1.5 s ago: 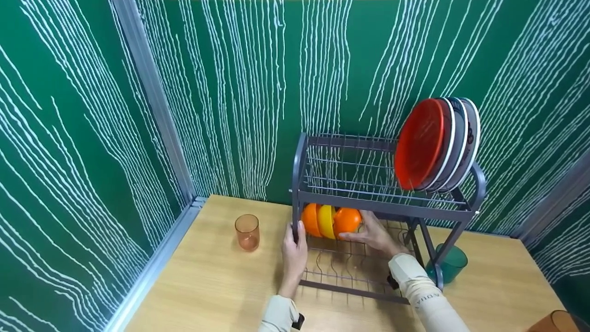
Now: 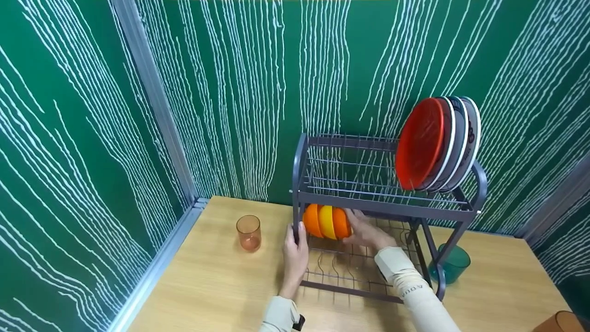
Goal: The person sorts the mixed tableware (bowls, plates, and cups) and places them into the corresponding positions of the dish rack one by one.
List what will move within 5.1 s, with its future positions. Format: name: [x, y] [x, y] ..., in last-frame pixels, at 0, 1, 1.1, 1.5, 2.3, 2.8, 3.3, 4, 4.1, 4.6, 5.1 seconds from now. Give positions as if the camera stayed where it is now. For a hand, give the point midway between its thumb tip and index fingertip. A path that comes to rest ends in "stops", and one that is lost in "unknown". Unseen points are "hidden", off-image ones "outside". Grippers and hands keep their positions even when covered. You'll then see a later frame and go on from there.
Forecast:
right hand: [352, 217] [364, 221] [366, 223] [376, 229] [401, 247] [426, 263] [468, 276] [537, 294] [546, 299] [585, 319] [587, 326]

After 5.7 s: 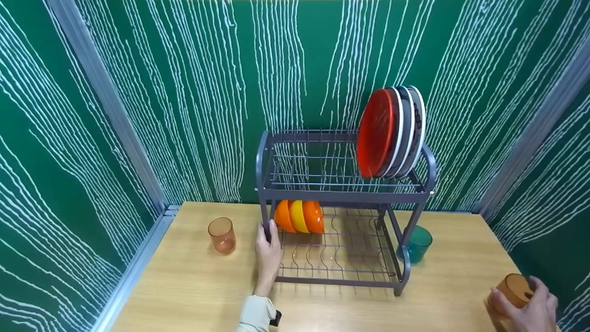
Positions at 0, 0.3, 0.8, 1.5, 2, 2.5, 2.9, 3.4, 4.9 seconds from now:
translucent amber cup: [512, 295] [511, 295] [497, 290] [476, 296] [453, 300] [427, 301] [407, 301] [382, 302] [346, 295]
left hand: [286, 224] [286, 224] [285, 224] [287, 246] [308, 259] [332, 271] [349, 280] [376, 298] [363, 285]
right hand: [522, 284] [521, 282] [510, 274] [487, 279] [460, 282] [435, 284] [417, 283] [395, 286] [370, 303]

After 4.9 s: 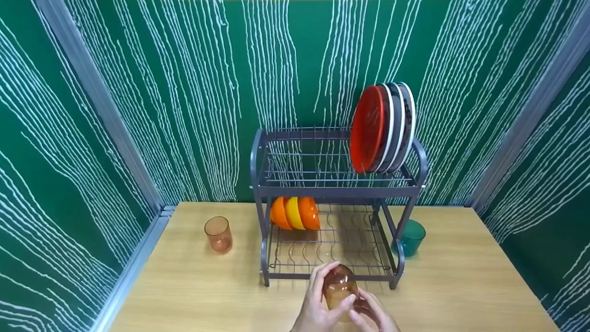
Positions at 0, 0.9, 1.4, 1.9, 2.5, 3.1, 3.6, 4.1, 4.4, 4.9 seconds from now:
translucent amber cup: [340, 288] [311, 252] [300, 241] [294, 239] stops
left hand: [357, 278] [329, 244] [315, 233] [309, 230] [305, 230] [301, 228] [302, 229] [302, 229] [300, 228] [297, 238]
right hand: [365, 296] [379, 302] [393, 305] [410, 308] [421, 306] [420, 310] [421, 311] [420, 311] [422, 310] [432, 299]

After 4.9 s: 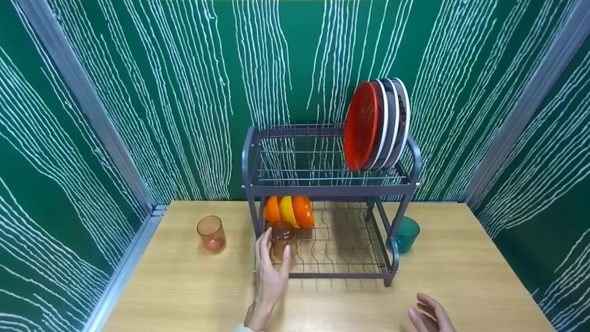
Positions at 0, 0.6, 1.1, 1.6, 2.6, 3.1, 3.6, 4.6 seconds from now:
translucent teal cup: [405, 235] [405, 235] [405, 235] [405, 235] [404, 230] [407, 234] [415, 248] [422, 279]
left hand: [291, 237] [294, 259] [313, 273] [342, 284] [380, 293] [403, 297] [420, 293] [427, 273]
right hand: [426, 296] [436, 268] [434, 247] [427, 235] [416, 221] [418, 222] [428, 234] [435, 261]

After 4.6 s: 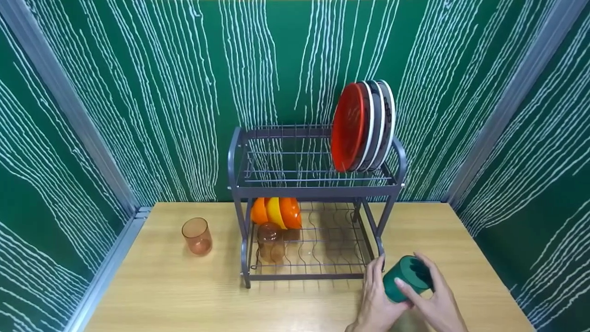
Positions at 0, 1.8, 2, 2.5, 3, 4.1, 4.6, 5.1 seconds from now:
translucent teal cup: [407, 279] [374, 277] [368, 273] [355, 269] [337, 256] [312, 236] stops
left hand: [411, 272] [391, 265] [385, 265] [373, 261] [354, 248] [327, 227] stops
right hand: [420, 260] [402, 279] [394, 277] [387, 269] [393, 249] [383, 222] [382, 222] [383, 227]

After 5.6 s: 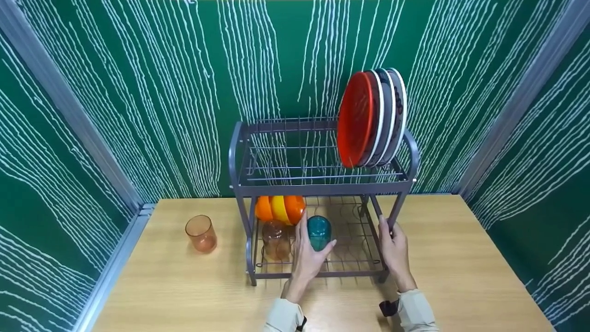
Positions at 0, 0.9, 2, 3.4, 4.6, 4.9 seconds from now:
left hand: [331, 225] [318, 233] [246, 242] [209, 224] [214, 221] [213, 221]

